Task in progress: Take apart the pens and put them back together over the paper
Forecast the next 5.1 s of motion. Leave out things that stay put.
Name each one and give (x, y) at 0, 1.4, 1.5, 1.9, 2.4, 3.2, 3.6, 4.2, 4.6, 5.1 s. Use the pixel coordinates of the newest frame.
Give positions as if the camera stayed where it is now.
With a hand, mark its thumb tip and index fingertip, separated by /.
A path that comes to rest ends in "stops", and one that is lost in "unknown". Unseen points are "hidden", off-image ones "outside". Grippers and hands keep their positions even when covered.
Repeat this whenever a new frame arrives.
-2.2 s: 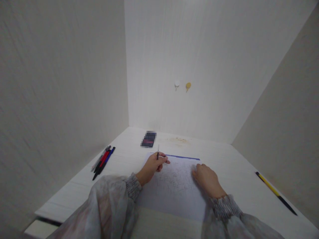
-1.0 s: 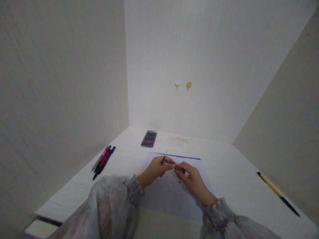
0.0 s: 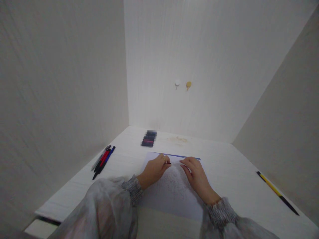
clear pen: (183, 165) (185, 166) (185, 166) (184, 168) (181, 165) (180, 166) (183, 161) (185, 161) (203, 157) (212, 159)
clear pen tip with refill: (170, 164) (171, 166) (170, 165) (171, 167) (169, 165) (169, 166) (170, 160) (170, 163) (190, 154) (193, 164)
left hand: (170, 165)/(170, 164) (170, 169)/(169, 168) (170, 169)/(169, 168) (170, 169)/(169, 169) (169, 169)/(170, 165) (170, 170)/(170, 166) (171, 171)/(169, 156) (171, 167)/(169, 164) (168, 168)/(167, 159) (163, 168)/(161, 159)
right hand: (183, 166)/(179, 163) (182, 167)/(181, 162) (184, 164)/(182, 162) (185, 164)/(182, 162) (182, 168)/(182, 162) (182, 165)/(181, 172) (193, 158)/(190, 164) (192, 159)/(189, 159) (199, 154)/(194, 155) (206, 154)/(202, 157)

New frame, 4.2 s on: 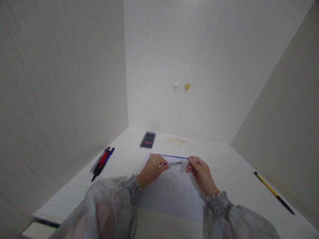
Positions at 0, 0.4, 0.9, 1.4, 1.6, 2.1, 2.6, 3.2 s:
clear pen: (183, 162) (200, 158) (210, 160) (200, 163) (198, 165) (196, 164) (196, 163) hidden
clear pen tip with refill: (168, 164) (188, 155) (190, 164) (193, 173) (188, 173) hidden hidden hidden
left hand: (169, 168)/(168, 166) (167, 169)/(165, 160) (162, 169)/(160, 160) (161, 167)/(158, 160) (160, 166)/(158, 159) unknown
right hand: (190, 160)/(187, 160) (197, 155)/(192, 156) (203, 155)/(199, 158) (190, 165)/(191, 170) (186, 168)/(188, 174) (187, 168)/(189, 173) (188, 169)/(192, 174) unknown

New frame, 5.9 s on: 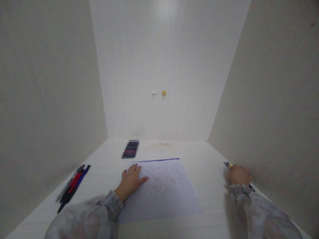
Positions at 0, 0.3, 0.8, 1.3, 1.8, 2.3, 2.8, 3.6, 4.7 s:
blue pen barrel: (84, 174) (84, 174) (84, 174) (96, 168) (107, 162) (161, 171) (164, 170) (163, 165) (162, 166)
black pen grip section: (71, 196) (71, 196) (71, 196) (99, 186) (124, 177) (146, 169) (150, 168) (148, 168) (147, 167)
left hand: (146, 177)/(141, 167) (147, 177)/(142, 167) (144, 171)/(139, 165) (89, 172)/(88, 171) (102, 168)/(101, 169) (159, 175)/(159, 170) (146, 166)/(147, 170) (144, 164)/(143, 174) (143, 163)/(143, 173)
right hand: (234, 169)/(232, 170) (211, 160)/(210, 159) (165, 168)/(164, 170) (166, 171)/(165, 172) (166, 170)/(164, 171) (165, 167)/(165, 174) (167, 165)/(169, 173) (168, 166)/(167, 165) (167, 169)/(169, 167)

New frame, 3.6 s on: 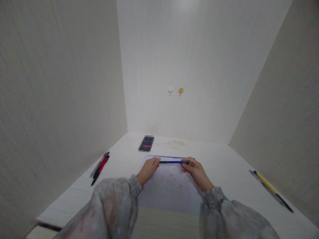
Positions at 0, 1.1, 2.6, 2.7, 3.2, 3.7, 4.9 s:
blue pen barrel: (177, 162) (177, 162) (187, 167) (187, 167) (188, 164) (188, 170) (186, 169)
black pen grip section: (163, 162) (162, 161) (154, 156) (153, 156) (153, 172) stops
thin dark ink refill: hidden hidden (168, 170) (168, 170) (168, 170) (168, 170) (178, 168)
left hand: (159, 158)/(158, 167) (159, 157)/(158, 166) (154, 151)/(150, 150) (152, 149)/(149, 147) (158, 165)/(155, 165) (159, 166)/(156, 165) (164, 172)/(166, 174)
right hand: (183, 163)/(182, 163) (182, 166)/(184, 164) (191, 165)/(188, 161) (191, 165)/(188, 161) (193, 163)/(191, 161) (190, 172)/(191, 170) (184, 176)/(182, 174)

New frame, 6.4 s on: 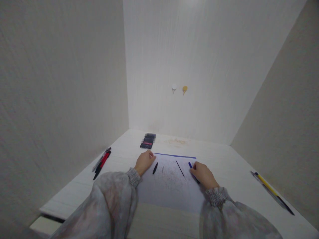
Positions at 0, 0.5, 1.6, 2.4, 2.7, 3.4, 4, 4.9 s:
thin dark ink refill: (180, 168) (180, 168) (174, 172) (177, 175) stops
left hand: (155, 156)/(153, 157) (155, 164)/(154, 162) (155, 164)/(155, 162) (156, 163)/(155, 162) (156, 163)/(155, 163) (152, 155)/(150, 156) (164, 172)/(161, 170) (166, 167)/(166, 167)
right hand: (193, 169)/(194, 170) (188, 166)/(188, 169) (177, 178)/(177, 181) (185, 172)/(184, 172) (187, 168)/(187, 172) (204, 160)/(203, 164) (177, 175)/(177, 175) (182, 177)/(180, 176)

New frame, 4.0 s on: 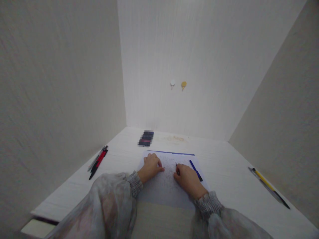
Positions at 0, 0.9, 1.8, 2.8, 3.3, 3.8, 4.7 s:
black pen grip section: (155, 168) (155, 168) (155, 168) (155, 168) (155, 168) (155, 168) (156, 162)
thin dark ink refill: (177, 169) (177, 171) (178, 170) (173, 169) (170, 171) (171, 170) (174, 164)
small metal spring: hidden hidden hidden (165, 157) (166, 159) (167, 159) (172, 155)
left hand: (164, 170)/(161, 168) (166, 165)/(166, 165) (156, 168)/(155, 166) (165, 154)/(165, 155) (165, 153)/(166, 151) (167, 156)/(166, 154) (158, 163)/(153, 164)
right hand: (177, 173)/(178, 173) (182, 175)/(181, 173) (184, 175)/(182, 174) (174, 173)/(175, 172) (172, 176)/(172, 174) (172, 172)/(172, 171) (174, 167)/(174, 168)

